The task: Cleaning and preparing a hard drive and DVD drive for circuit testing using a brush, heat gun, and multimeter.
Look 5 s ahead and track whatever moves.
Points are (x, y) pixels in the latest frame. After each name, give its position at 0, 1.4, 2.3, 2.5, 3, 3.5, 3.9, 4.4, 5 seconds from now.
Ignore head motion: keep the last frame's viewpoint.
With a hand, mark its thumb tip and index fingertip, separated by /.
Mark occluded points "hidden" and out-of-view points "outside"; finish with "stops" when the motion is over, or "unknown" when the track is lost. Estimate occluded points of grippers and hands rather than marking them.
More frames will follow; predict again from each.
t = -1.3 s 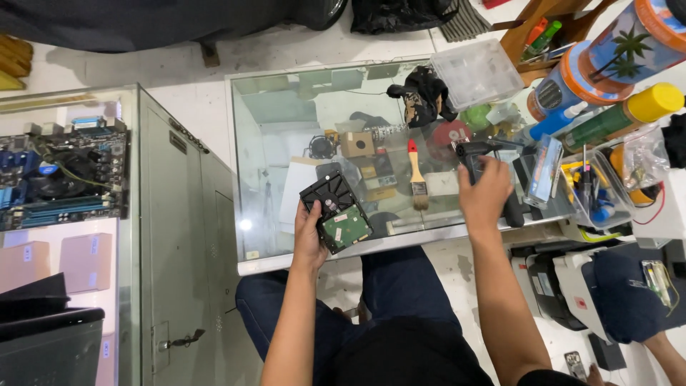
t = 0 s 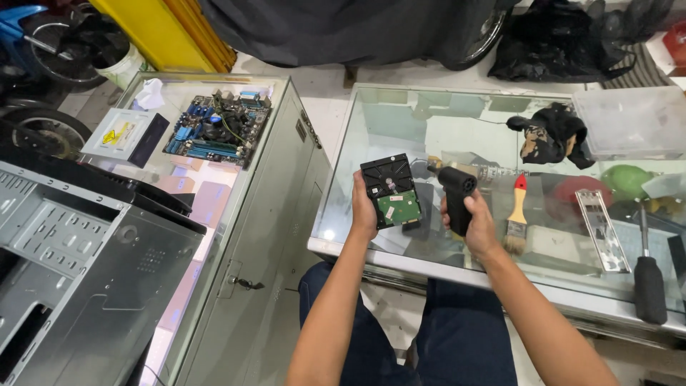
black handheld air blower gun: (458, 195) (423, 222) (432, 224) (448, 237) (442, 239) (442, 243) (446, 238) (439, 242) (428, 251)
left hand: (358, 175)/(378, 166) (349, 188)/(374, 173) (352, 187)/(373, 177) (359, 186)/(372, 177) (370, 184)/(371, 176) stops
right hand: (467, 196)/(447, 188) (434, 230)/(412, 221) (443, 236)/(427, 226) (457, 249)/(441, 237) (453, 250)/(436, 243) (452, 254)/(436, 245) (456, 248)/(440, 239) (447, 254)/(434, 244) (432, 264)/(422, 256)

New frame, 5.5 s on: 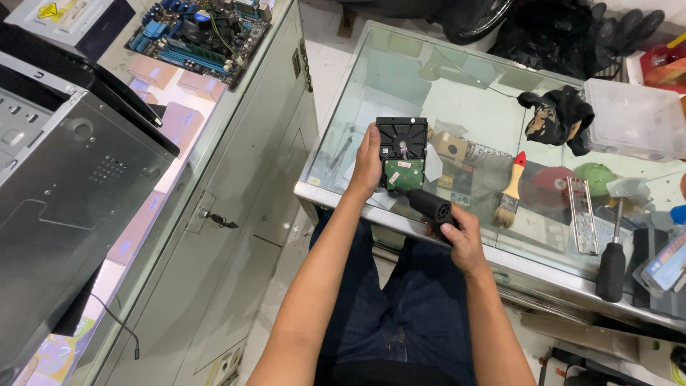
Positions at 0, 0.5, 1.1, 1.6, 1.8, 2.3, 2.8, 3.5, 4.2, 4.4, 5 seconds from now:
black handheld air blower gun: (433, 210) (433, 211) (433, 212) (431, 185) (431, 175) (436, 156) (444, 148) (457, 156) (458, 162) (463, 162) (458, 160)
left hand: (369, 131)/(378, 125) (366, 134)/(381, 127) (367, 133)/(384, 128) (373, 131)/(388, 129) (378, 131)/(389, 128) (390, 128)/(396, 124) (388, 129)/(395, 125) (383, 130)/(391, 127) stops
right hand: (438, 224)/(425, 218) (436, 225)/(425, 217) (436, 225)/(424, 216) (435, 197)/(423, 192) (436, 190)/(421, 180) (444, 168)/(434, 154) (454, 159)/(443, 146) (465, 167)/(453, 157) (466, 173)/(455, 161) (478, 171)/(460, 158) (472, 169)/(456, 161)

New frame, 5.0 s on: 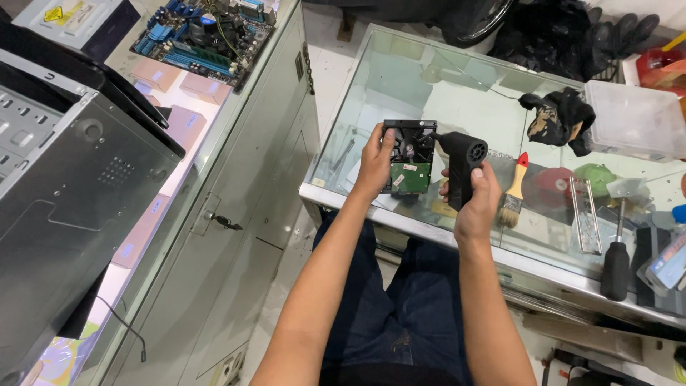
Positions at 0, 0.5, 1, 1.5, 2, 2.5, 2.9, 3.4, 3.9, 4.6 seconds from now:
black handheld air blower gun: (461, 161) (456, 164) (450, 171) (440, 187) (437, 199) (444, 198) (433, 202) (423, 206) (397, 221) (411, 236)
left hand: (385, 133)/(393, 128) (383, 133)/(394, 129) (378, 133)/(392, 130) (378, 133)/(392, 131) (376, 134)/(392, 131) (377, 134)/(392, 130) (378, 134)/(392, 130) (374, 134)/(392, 132) (373, 134)/(390, 129) (380, 136)/(375, 112)
right hand: (476, 170)/(459, 162) (471, 171)/(453, 162) (463, 180)/(446, 169) (454, 197)/(437, 189) (452, 210)/(435, 202) (457, 209)/(439, 202) (445, 210)/(427, 204) (433, 217)/(417, 208) (408, 233)/(402, 216) (421, 255)/(422, 229)

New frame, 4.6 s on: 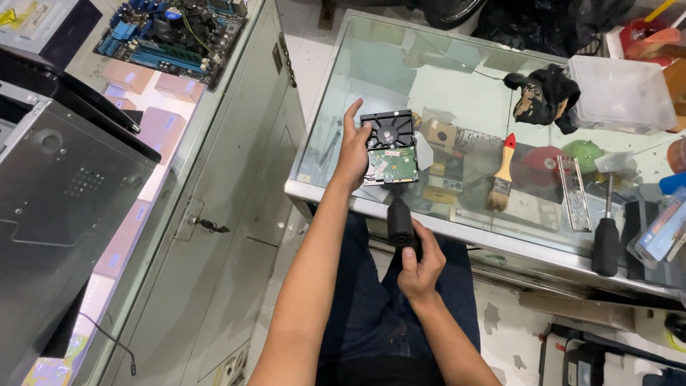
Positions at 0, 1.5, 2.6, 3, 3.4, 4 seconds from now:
hard drive with green circuit board: (389, 148) (382, 140) (389, 153) (391, 157) (403, 158) (421, 146)
black handheld air blower gun: (401, 226) (399, 212) (442, 205) (449, 178) (475, 173) (482, 187)
left hand: (364, 125)/(357, 101) (367, 124)/(368, 114) (389, 116)/(415, 130) (395, 120)/(412, 130) (412, 131)/(407, 130) (429, 152)/(424, 135)
right hand: (411, 245)/(411, 218) (407, 236)/(414, 205) (463, 217)/(440, 199) (470, 185)/(447, 174) (498, 182)/(473, 174) (507, 204)/(482, 183)

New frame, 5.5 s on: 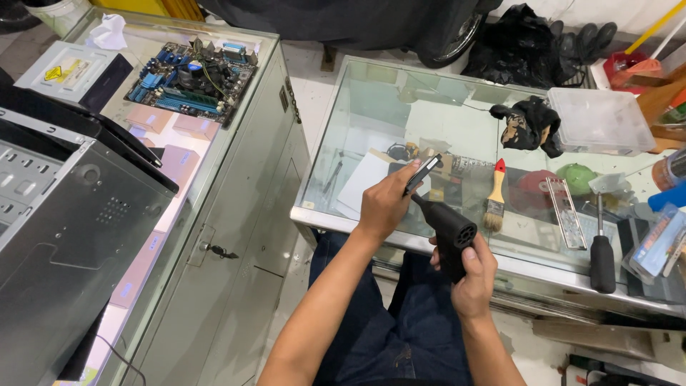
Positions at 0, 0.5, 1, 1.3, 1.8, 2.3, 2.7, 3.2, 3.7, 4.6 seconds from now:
hard drive with green circuit board: (418, 177) (417, 176) (422, 182) (414, 182) (411, 193) stops
black handheld air blower gun: (449, 232) (471, 239) (479, 235) (473, 238) (487, 211) (485, 203) (493, 208) (484, 208) (442, 181) (448, 199)
left hand: (422, 182)/(419, 165) (423, 183)/(439, 163) (431, 187)/(445, 172) (426, 191)/(434, 175) (425, 204)/(434, 194) (434, 224)/(434, 195) (427, 219)/(440, 198) (430, 223)/(430, 187) (421, 207)/(406, 167) (417, 211)/(405, 166)
right hand: (468, 248)/(446, 231) (484, 259)/(470, 242) (489, 256)/(476, 241) (489, 258)/(472, 241) (509, 212)/(484, 212) (506, 202)/(475, 205) (515, 208)/(484, 209) (504, 208)/(479, 212) (456, 174)/(438, 178) (432, 212)/(437, 224)

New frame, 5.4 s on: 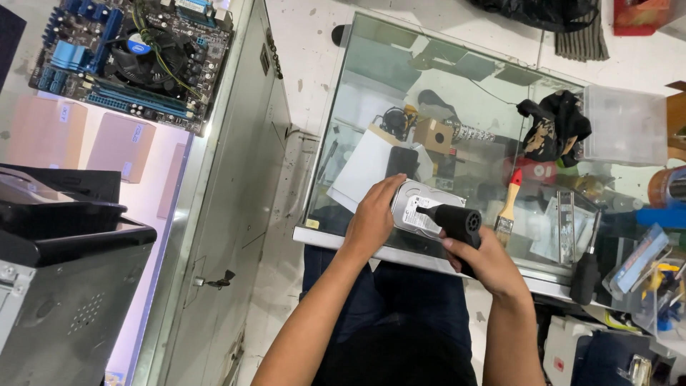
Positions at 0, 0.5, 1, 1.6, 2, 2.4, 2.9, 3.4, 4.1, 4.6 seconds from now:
black handheld air blower gun: (457, 226) (458, 222) (492, 235) (496, 259) (501, 261) (500, 258) (499, 260) (492, 262) (488, 261) (486, 261)
left hand: (385, 201)/(405, 177) (381, 200)/(401, 176) (433, 231)/(427, 191) (435, 243)/(429, 190) stops
right hand: (439, 240)/(443, 253) (441, 235)/(449, 248) (471, 238)/(473, 253) (477, 263)/(478, 273) (481, 268)/(483, 277) (484, 265)/(480, 264) (484, 274)/(475, 259) (505, 279)/(470, 253) (499, 276)/(467, 253) (497, 277)/(466, 254)

